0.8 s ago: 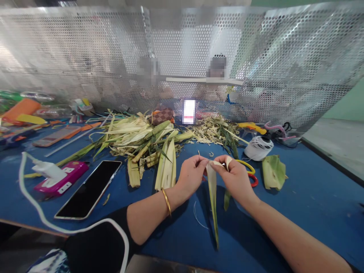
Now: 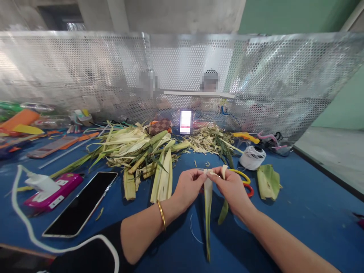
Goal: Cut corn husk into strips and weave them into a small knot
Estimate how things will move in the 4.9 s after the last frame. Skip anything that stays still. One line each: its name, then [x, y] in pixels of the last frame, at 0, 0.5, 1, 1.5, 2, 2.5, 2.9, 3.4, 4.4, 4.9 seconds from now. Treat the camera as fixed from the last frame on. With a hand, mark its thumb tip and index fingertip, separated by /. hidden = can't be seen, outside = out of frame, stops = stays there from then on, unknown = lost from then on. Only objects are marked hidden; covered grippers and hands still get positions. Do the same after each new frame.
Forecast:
bunch of corn husk strips: [208, 202] [210, 201] [212, 204] [212, 204] [210, 197] [203, 195] [207, 193] [203, 188] [205, 190] [201, 188]
right hand: [207, 171]/[210, 176] [209, 170]/[211, 177] [209, 169]/[211, 174] [210, 171]/[211, 175] [209, 169]/[214, 174] [209, 172]/[212, 174] [209, 170]/[212, 176] [210, 174]/[212, 178] [207, 172]/[213, 180] [212, 177]/[211, 178]

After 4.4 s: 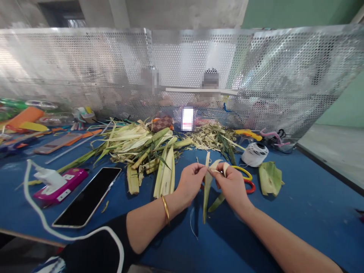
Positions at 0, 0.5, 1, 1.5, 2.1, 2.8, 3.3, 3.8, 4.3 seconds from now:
bunch of corn husk strips: [207, 186] [204, 184] [215, 211] [215, 182] [218, 187] [234, 200] [235, 149] [216, 198] [208, 187]
left hand: [208, 168]/[209, 173] [209, 168]/[208, 173] [197, 163]/[199, 166] [212, 164]/[206, 172] [225, 178]/[219, 186] [219, 175]/[219, 187] [210, 168]/[209, 174] [228, 178]/[223, 183] [218, 171]/[220, 181]
right hand: [209, 168]/[215, 176] [215, 173]/[213, 174] [214, 220]/[208, 220] [216, 162]/[225, 175] [220, 161]/[226, 170] [215, 164]/[215, 170] [229, 120]/[226, 120] [208, 161]/[199, 162] [214, 160]/[217, 165]

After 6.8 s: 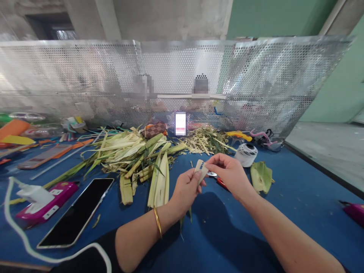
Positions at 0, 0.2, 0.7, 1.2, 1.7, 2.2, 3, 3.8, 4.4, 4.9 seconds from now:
bunch of corn husk strips: [196, 182] [197, 181] [205, 199] [193, 203] [183, 202] [182, 197] [179, 194] [180, 196] [186, 196] [185, 202]
left hand: [202, 172]/[204, 183] [202, 172]/[205, 182] [209, 185]/[218, 182] [210, 173]/[210, 183] [202, 170]/[204, 180] [195, 165]/[196, 172] [192, 163]/[194, 170] [193, 163]/[194, 170] [192, 167]/[193, 172] [195, 168]/[197, 174]
right hand: [205, 166]/[208, 165] [206, 165]/[207, 163] [208, 166]/[204, 165] [205, 170]/[205, 174] [215, 168]/[213, 169] [232, 179]/[219, 167] [211, 184]/[207, 176] [210, 181]/[209, 180] [221, 143]/[222, 144] unknown

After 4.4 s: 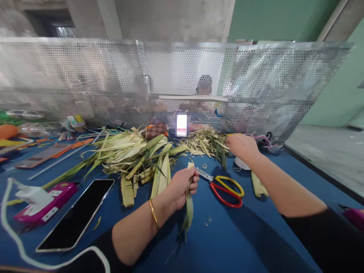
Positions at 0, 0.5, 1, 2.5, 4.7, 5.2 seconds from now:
bunch of corn husk strips: [189, 199] [188, 205] [187, 201] [189, 208] [184, 204] [197, 178]
pale corn husk leaf: hidden hidden [233, 166] [203, 197] [195, 185] [198, 199]
left hand: [195, 170]/[197, 175] [199, 171]/[201, 177] [195, 160]/[199, 165] [212, 182]/[211, 189] [201, 172]/[199, 178] [215, 189]/[208, 195]

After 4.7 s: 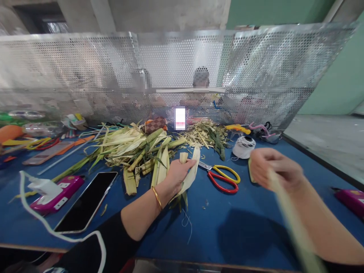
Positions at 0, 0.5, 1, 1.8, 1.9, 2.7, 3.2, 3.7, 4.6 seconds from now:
bunch of corn husk strips: [182, 190] [193, 166] [186, 189] [187, 193] [187, 193] [188, 197] [188, 196] [189, 196] [194, 171]
pale corn husk leaf: [192, 173] [194, 185] [208, 146] [198, 153] [198, 153] [205, 161] [208, 163] [198, 158] [203, 167]
left hand: [198, 161]/[196, 166] [210, 175]/[204, 180] [199, 163]/[199, 162] [204, 164]/[199, 169] [205, 164]/[201, 169] [210, 170]/[205, 176] [213, 174]/[206, 179] [208, 167]/[199, 174] [200, 170]/[206, 170]
right hand: [244, 155]/[246, 161] [213, 163]/[210, 156] [216, 158]/[219, 162] [200, 171]/[207, 177] [201, 171]/[207, 177] [221, 158]/[225, 160] [260, 137]/[261, 141] [221, 149]/[222, 149] [211, 166]/[210, 169]

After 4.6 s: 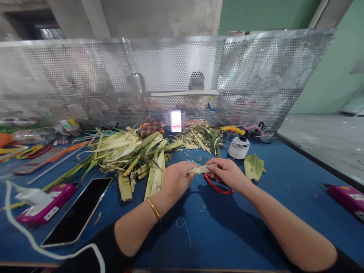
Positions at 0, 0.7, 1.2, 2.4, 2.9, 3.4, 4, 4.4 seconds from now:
bunch of corn husk strips: [189, 174] [188, 166] [182, 160] [187, 165] [175, 155] [168, 149] [174, 154] [174, 154]
pale corn husk leaf: [198, 170] [201, 167] [204, 161] [195, 160] [185, 152] [177, 145] [181, 152] [181, 152]
scissors with red and yellow handles: [215, 182] [215, 182] [215, 182] [211, 175] [214, 166] [211, 170] [209, 174] [213, 167]
left hand: [195, 172]/[201, 172] [193, 168]/[189, 177] [188, 162]/[184, 171] [186, 166]/[190, 169] [183, 154]/[183, 163] [178, 149]/[179, 157] [182, 154]/[183, 161] [183, 152]/[183, 160]
right hand: [206, 168]/[205, 172] [212, 165]/[208, 166] [226, 154]/[225, 158] [218, 179]/[209, 166] [210, 176]/[204, 165] [201, 177]/[201, 168] [199, 178]/[200, 174] [203, 167]/[206, 169]

